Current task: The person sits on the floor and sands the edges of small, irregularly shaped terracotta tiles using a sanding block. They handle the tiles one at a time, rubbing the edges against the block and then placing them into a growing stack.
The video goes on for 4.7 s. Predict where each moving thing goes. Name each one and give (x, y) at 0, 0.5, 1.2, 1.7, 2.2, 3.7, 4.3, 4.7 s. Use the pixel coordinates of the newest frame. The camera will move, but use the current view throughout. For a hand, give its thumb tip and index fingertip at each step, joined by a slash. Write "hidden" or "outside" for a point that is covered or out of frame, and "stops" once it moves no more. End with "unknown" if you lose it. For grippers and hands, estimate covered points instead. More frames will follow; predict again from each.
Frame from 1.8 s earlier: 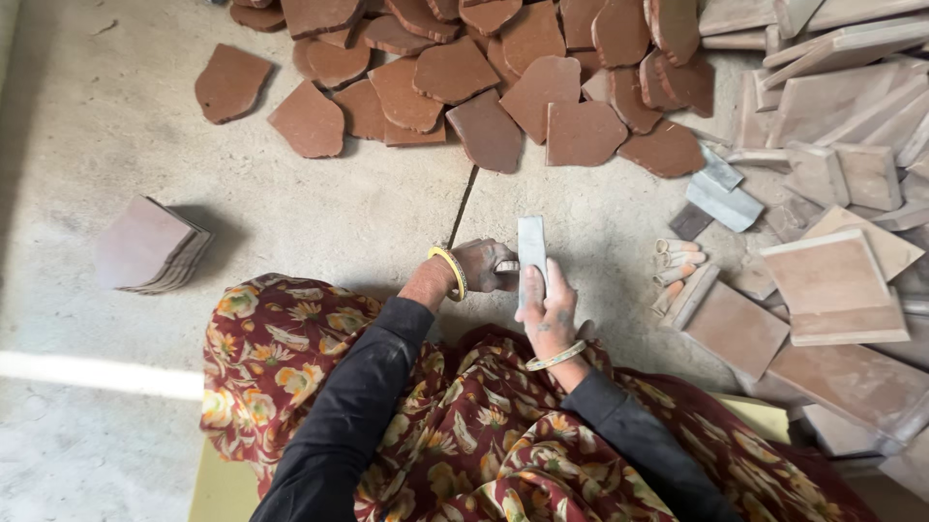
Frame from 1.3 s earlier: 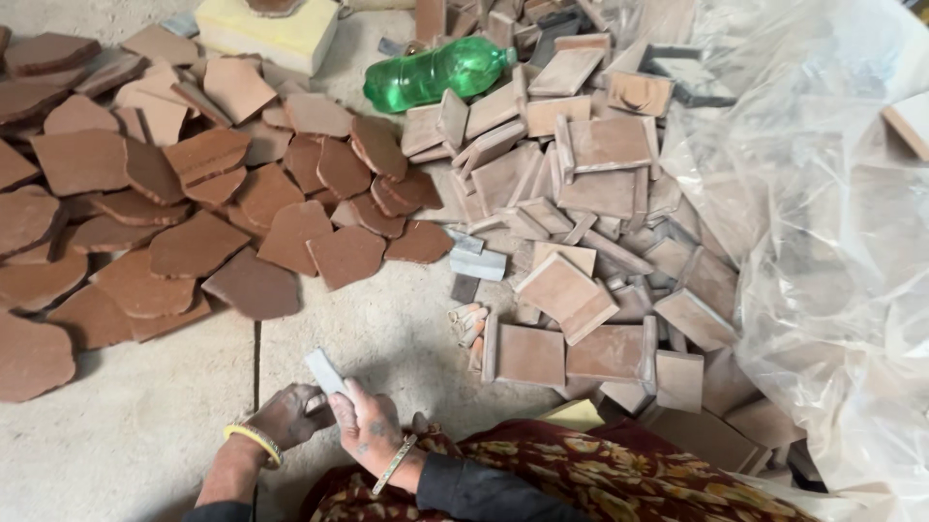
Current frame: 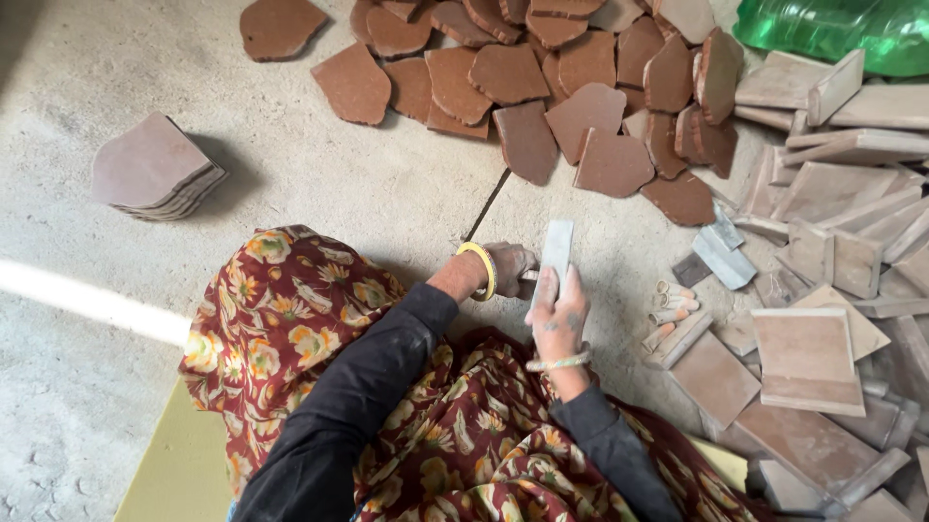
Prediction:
grey sanding block: (555, 257) (538, 256) (539, 250) (520, 241) (535, 249) (541, 255) (530, 249) (547, 235)
small terracotta tile: (530, 276) (517, 273) (511, 274) (492, 265) (505, 274) (512, 273) (507, 285) (520, 291)
left hand: (524, 298)/(526, 277) (518, 292)/(516, 279) (506, 296)/(520, 266) (491, 281)/(490, 270) (498, 289)/(497, 276) (501, 290)/(515, 276) (512, 311)/(511, 286) (516, 305)/(514, 284)
right hand: (546, 268)/(546, 277) (531, 271)/(529, 274) (528, 270)/(529, 270) (513, 261)/(514, 265) (530, 264)/(527, 267) (537, 268)/(531, 272) (525, 263)/(527, 266) (547, 248)/(543, 258)

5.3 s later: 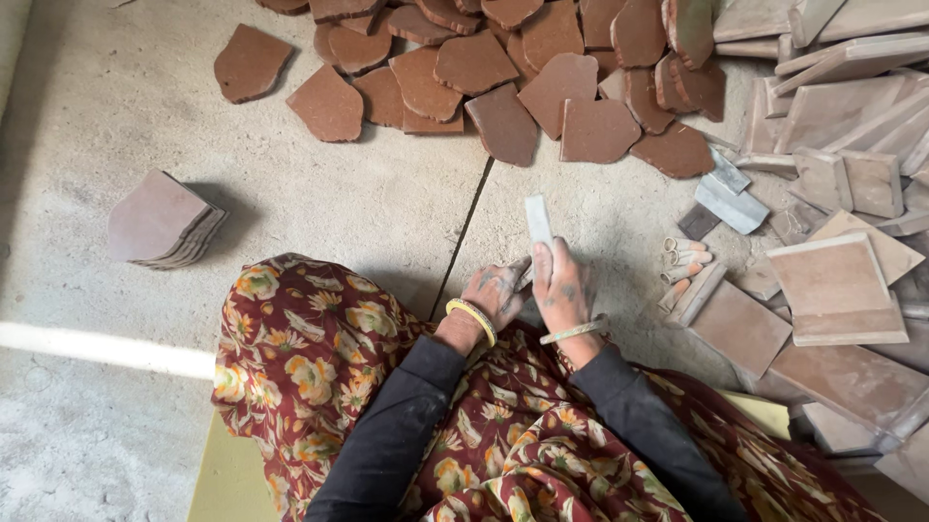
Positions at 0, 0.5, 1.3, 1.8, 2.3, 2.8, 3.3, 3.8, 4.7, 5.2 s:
grey sanding block: (540, 229) (548, 222) (533, 232) (568, 225) (509, 255) (528, 233) (527, 226) (528, 228) (535, 219) (559, 229)
small terracotta tile: (524, 277) (518, 270) (521, 284) (517, 272) (531, 249) (527, 267) stops
left hand: (514, 293)/(526, 256) (509, 291)/(519, 253) (506, 312)/(516, 266) (512, 303)/(523, 254) (515, 286)/(526, 251) (510, 298)/(520, 263) (502, 287)/(519, 239) (507, 294)/(515, 255) (508, 293)/(521, 245) (510, 292)/(523, 252)
right hand: (543, 241)/(546, 255) (554, 239)/(539, 248) (535, 252)/(537, 261) (566, 236)/(559, 239) (543, 290)/(521, 241) (557, 278)/(538, 232) (545, 256)/(542, 216) (538, 238)/(540, 224) (541, 227)/(545, 211) (569, 238)/(573, 224)

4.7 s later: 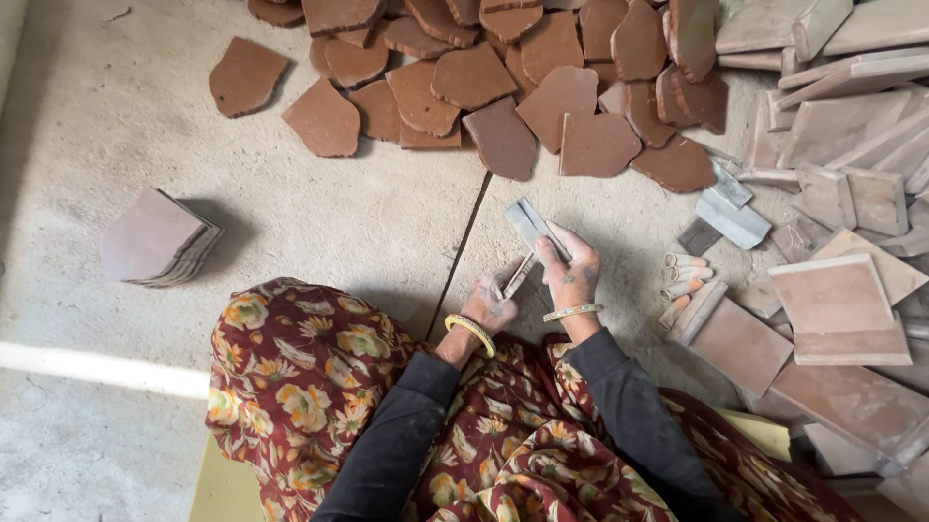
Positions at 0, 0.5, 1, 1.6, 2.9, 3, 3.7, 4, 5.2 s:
grey sanding block: (534, 229) (558, 239) (535, 239) (529, 241) (548, 248) (548, 252) (549, 247) (549, 243) (535, 248)
left hand: (508, 303)/(521, 254) (509, 301)/(522, 261) (509, 306)/(525, 258) (497, 300)/(519, 258) (490, 293)/(517, 270) (489, 288)/(508, 275) (492, 285)/(535, 266) (494, 282)/(538, 263) (511, 294)/(529, 263)
right hand: (540, 237)/(545, 221) (569, 249)/(573, 234) (547, 254)/(547, 225) (540, 278)/(536, 234) (547, 260)/(549, 251) (548, 263)/(548, 253) (543, 255)/(541, 245) (544, 255)/(547, 243) (532, 260)/(528, 247)

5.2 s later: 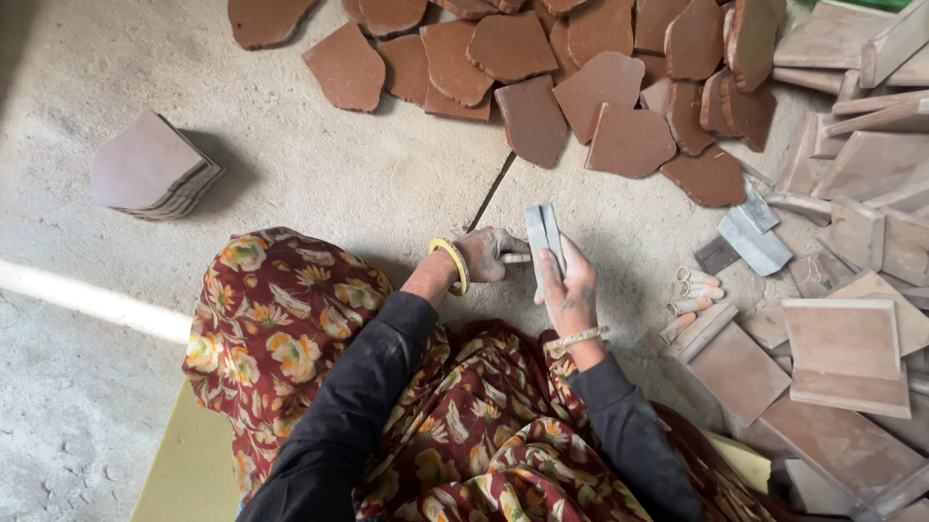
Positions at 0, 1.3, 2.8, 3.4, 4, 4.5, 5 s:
grey sanding block: (544, 239) (546, 248) (500, 240) (512, 227) (547, 271) (531, 238) (545, 233)
small terracotta tile: (518, 258) (511, 254) (480, 255) (495, 260) (507, 258) (511, 280) (517, 273)
left hand: (511, 281)/(534, 253) (502, 270)/(524, 255) (478, 267)/(476, 257) (487, 274)/(487, 259) (496, 275)/(497, 259) (499, 298)/(499, 278) (508, 293)/(510, 269)
right hand: (540, 251)/(537, 237) (551, 260)/(552, 245) (502, 253)/(504, 239) (511, 252)/(515, 238) (550, 283)/(550, 271) (527, 255)/(537, 228) (536, 250)/(542, 233)

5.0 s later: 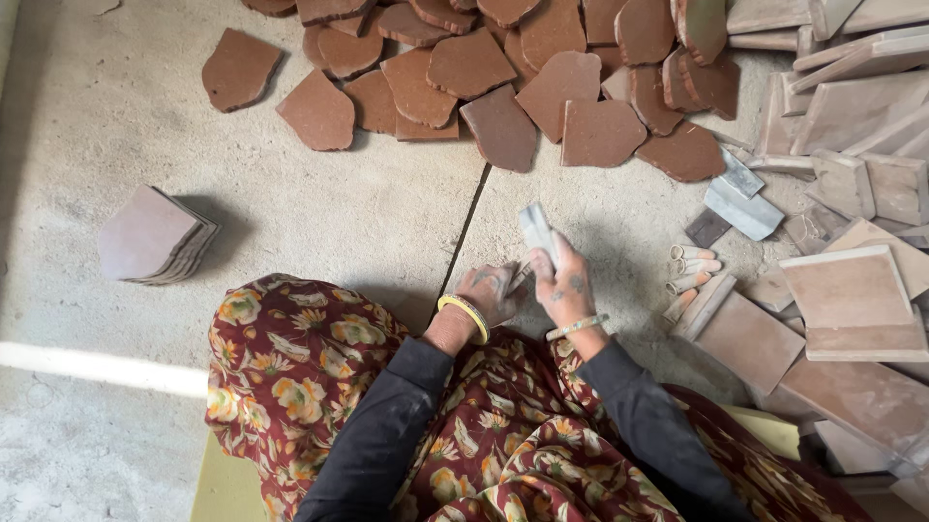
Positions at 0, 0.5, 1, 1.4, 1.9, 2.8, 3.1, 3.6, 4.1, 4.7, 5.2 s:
grey sanding block: (539, 233) (538, 235) (545, 249) (550, 246) (543, 247) (528, 238) (531, 235) (527, 247) (531, 253) (582, 231) (537, 243)
left hand: (513, 298)/(512, 274) (521, 298)/(515, 273) (502, 294)/(508, 269) (522, 291)/(519, 269) (523, 291)/(522, 271) (508, 291)/(508, 273) (503, 297)/(508, 281) (519, 294)/(514, 277) (515, 297)/(512, 291) (525, 284)/(528, 249) (528, 296)/(526, 270)
right hand: (532, 252)/(536, 234) (540, 248)/(547, 224) (546, 260)/(547, 239) (548, 263)/(547, 248) (543, 260)/(550, 233) (527, 263)/(530, 250) (528, 255)/(530, 238) (534, 269)/(538, 240) (555, 291)/(547, 245) (584, 258)/(590, 222) (566, 299)/(550, 239)

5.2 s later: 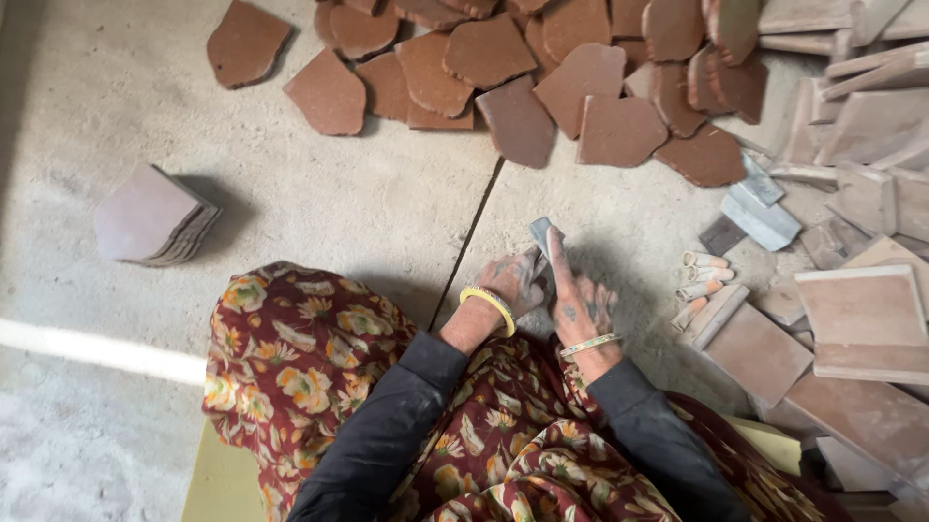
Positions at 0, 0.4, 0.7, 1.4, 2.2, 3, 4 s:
grey sanding block: (544, 239) (551, 233) (580, 234) (546, 257) (540, 249) (573, 247) (552, 230)
small terracotta tile: (537, 270) (536, 265) (528, 257) (520, 258) (521, 263) (535, 259) (538, 259)
left hand: (531, 292)/(531, 266) (523, 291)/(532, 249) (524, 282)/(527, 252) (501, 284)/(518, 256) (512, 283)/(512, 270) (508, 281)/(514, 262) (515, 284)/(527, 264)
right hand: (570, 297)/(559, 237) (571, 288)/(564, 229) (588, 273)/(587, 226) (553, 277)/(549, 253) (539, 262)/(528, 259) (570, 263)/(576, 229) (572, 281)/(570, 227)

